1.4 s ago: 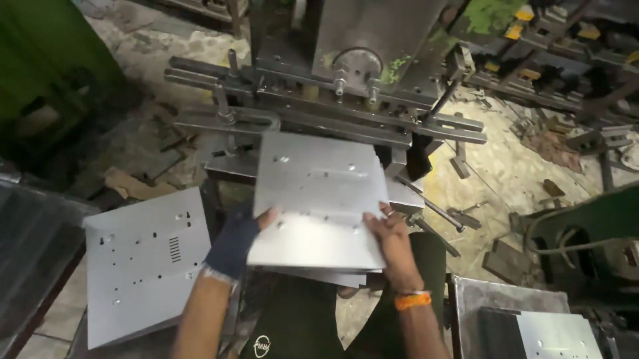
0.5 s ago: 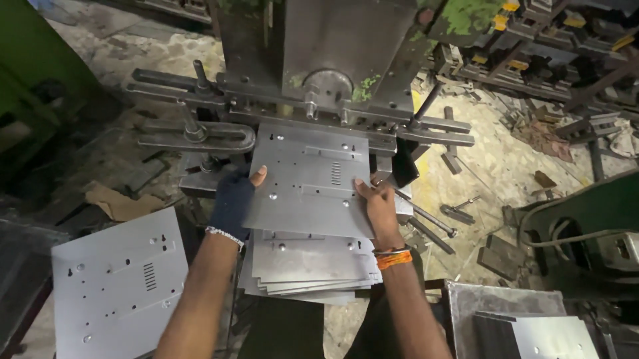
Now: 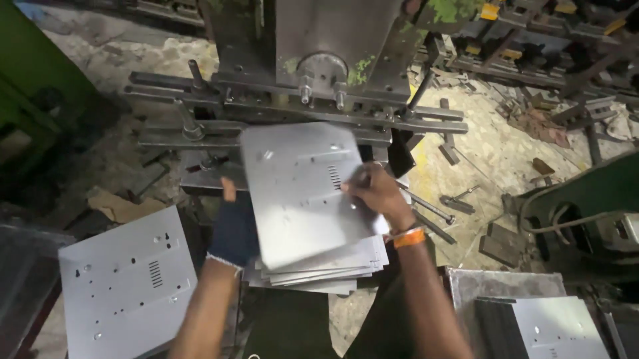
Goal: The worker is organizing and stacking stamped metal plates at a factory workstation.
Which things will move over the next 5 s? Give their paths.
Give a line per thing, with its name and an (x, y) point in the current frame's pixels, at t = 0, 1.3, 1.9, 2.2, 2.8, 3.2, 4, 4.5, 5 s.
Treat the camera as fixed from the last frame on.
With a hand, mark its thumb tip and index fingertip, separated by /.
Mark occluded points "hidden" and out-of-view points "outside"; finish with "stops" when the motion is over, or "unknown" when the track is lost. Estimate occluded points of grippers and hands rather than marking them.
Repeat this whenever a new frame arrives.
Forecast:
stamped metal plate: (308, 193) (307, 174) (307, 171) (298, 234) stops
stamped metal plate: (128, 282) (128, 282) (128, 282) (128, 282) (127, 289) (130, 276) (316, 171) (306, 171) (306, 179)
left hand: (234, 177)/(268, 181) (271, 151)/(255, 144) (271, 149)/(258, 151) (185, 200)/(178, 193) (85, 313)/(73, 338) (109, 294)/(112, 297) (273, 169)/(273, 169) (259, 165)/(261, 170) (250, 176)/(252, 173)
right hand: (344, 182)/(364, 174) (355, 166)/(357, 169) (353, 164)/(362, 169) (365, 184)/(372, 173) (158, 320)/(184, 285) (171, 305)/(178, 276) (361, 177)/(365, 176) (350, 173)/(355, 177) (340, 179)/(354, 174)

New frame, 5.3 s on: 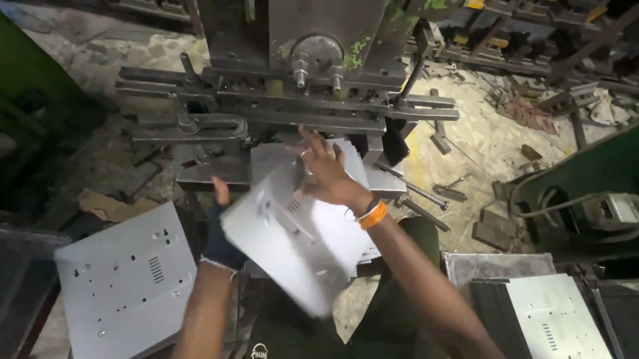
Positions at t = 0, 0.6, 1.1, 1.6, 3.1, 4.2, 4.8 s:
stamped metal plate: (298, 231) (305, 163) (302, 163) (300, 162) (304, 229) stops
stamped metal plate: (127, 279) (127, 279) (127, 279) (127, 279) (125, 298) (134, 302) (126, 302)
left hand: (219, 181)/(266, 180) (265, 153)/(266, 163) (262, 142)/(244, 133) (261, 143)/(245, 132) (78, 328)/(72, 356) (91, 334)/outside (78, 350)/(88, 358)
right hand: (298, 199)/(289, 147) (359, 170)/(358, 167) (349, 170)/(349, 161) (348, 168)/(349, 163) (160, 326)/(179, 293) (191, 308)/(206, 280) (168, 318)/(214, 271)

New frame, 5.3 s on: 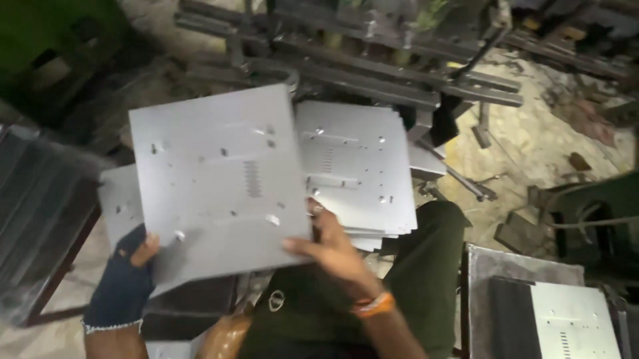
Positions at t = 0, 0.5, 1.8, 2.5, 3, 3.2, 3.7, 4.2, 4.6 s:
stamped metal plate: (222, 184) (373, 141) (363, 120) (368, 150) (360, 123) (362, 124) (357, 122) (366, 183) (366, 183)
stamped metal plate: (150, 224) (150, 224) (150, 224) (150, 224) (150, 224) (150, 224) (150, 224) (150, 224) (174, 221)
left hand: (156, 226)/(171, 207) (332, 131)/(329, 127) (313, 111)/(308, 111) (329, 159)/(331, 146) (315, 106)/(307, 108) (314, 106)/(310, 108) (312, 102)/(310, 100) (205, 155)/(198, 144) (129, 238)/(130, 257)
right hand: (285, 243)/(296, 202) (418, 159)/(422, 159) (390, 122)/(412, 116) (370, 150)/(391, 125) (405, 125)/(408, 125) (404, 123)/(404, 120) (400, 123)/(404, 122) (338, 136)/(346, 116) (202, 234)/(225, 215)

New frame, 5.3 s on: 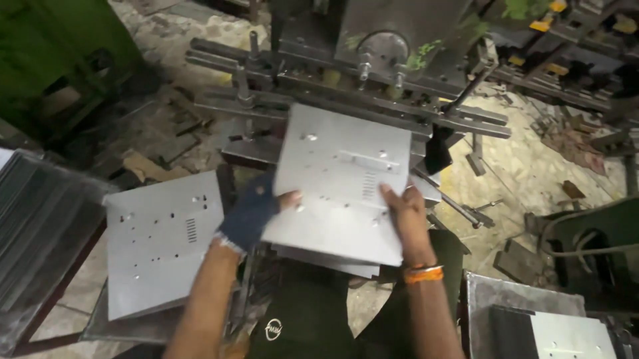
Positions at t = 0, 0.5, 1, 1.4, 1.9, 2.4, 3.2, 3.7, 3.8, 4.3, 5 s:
stamped metal plate: (337, 184) (354, 155) (352, 156) (345, 199) (360, 169) (355, 155) (346, 163) (350, 207) stops
stamped metal plate: (165, 240) (165, 240) (165, 240) (165, 240) (165, 240) (165, 240) (165, 240) (165, 240) (168, 248) (211, 225) (351, 158)
left hand: (300, 196)/(300, 175) (315, 142)/(312, 143) (310, 145)/(308, 135) (268, 155)/(313, 161) (320, 189)/(324, 185) (308, 155)/(311, 151) (295, 167)/(294, 156) (117, 255)/(87, 262) (116, 261)/(99, 281) (163, 238)/(164, 233) (315, 142)/(313, 142)
right hand: (382, 187)/(389, 177) (393, 149)/(398, 157) (385, 150)/(393, 153) (353, 174)/(354, 135) (404, 168)/(416, 163) (395, 159)/(393, 166) (394, 161)/(401, 151) (215, 258)/(238, 230) (201, 267)/(226, 240) (265, 269)/(265, 230) (397, 160)/(396, 159)

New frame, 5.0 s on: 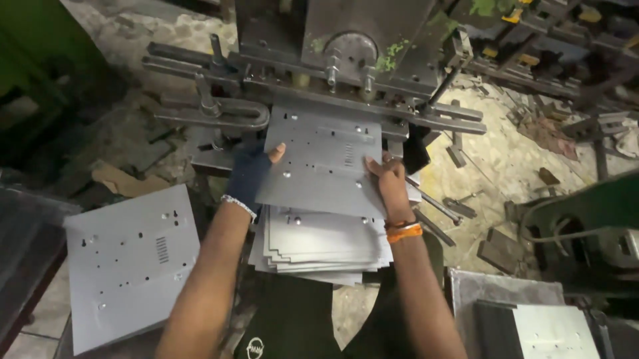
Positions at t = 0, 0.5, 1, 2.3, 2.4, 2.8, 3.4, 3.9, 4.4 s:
stamped metal plate: (323, 160) (324, 158) (304, 228) (323, 161) (322, 160) (329, 180) (321, 228) stops
stamped metal plate: (134, 261) (134, 261) (134, 261) (134, 261) (134, 261) (134, 261) (149, 261) (140, 258) (316, 187)
left hand: (282, 146)/(281, 145) (280, 145)/(279, 144) (237, 173)/(279, 170) (285, 137)/(274, 124) (285, 137)/(270, 127) (269, 151)/(260, 166) (82, 283)/(56, 293) (104, 269)/(116, 273) (272, 207)/(273, 187)
right hand: (370, 159)/(370, 157) (367, 158)/(370, 154) (312, 192)/(306, 143) (367, 160)/(367, 155) (368, 159)/(371, 156) (371, 169)/(382, 171) (187, 277)/(208, 247) (179, 285)/(196, 247) (361, 205)/(361, 193)

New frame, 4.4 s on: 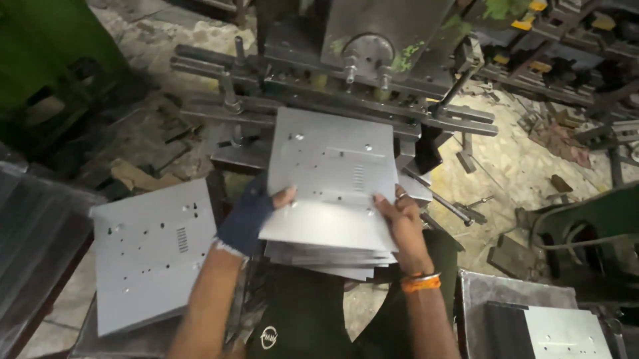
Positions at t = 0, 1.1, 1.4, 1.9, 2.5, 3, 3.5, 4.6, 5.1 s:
stamped metal plate: (332, 181) (359, 152) (357, 169) (363, 216) (359, 164) (355, 159) (341, 218) stops
stamped metal plate: (155, 250) (155, 250) (155, 250) (155, 250) (155, 250) (155, 250) (155, 250) (229, 230) (346, 162)
left hand: (292, 195)/(292, 178) (307, 150)/(304, 143) (288, 157)/(289, 155) (302, 190)/(317, 189) (312, 148)/(298, 149) (301, 140)/(294, 138) (272, 160)/(267, 154) (174, 256)/(176, 237) (313, 155)/(308, 154)
right hand: (377, 195)/(377, 185) (382, 163)/(388, 165) (371, 181)/(389, 171) (332, 194)/(336, 139) (393, 162)/(390, 167) (381, 159)/(381, 156) (376, 169)/(385, 162) (292, 271)/(282, 239) (392, 164)/(387, 170)

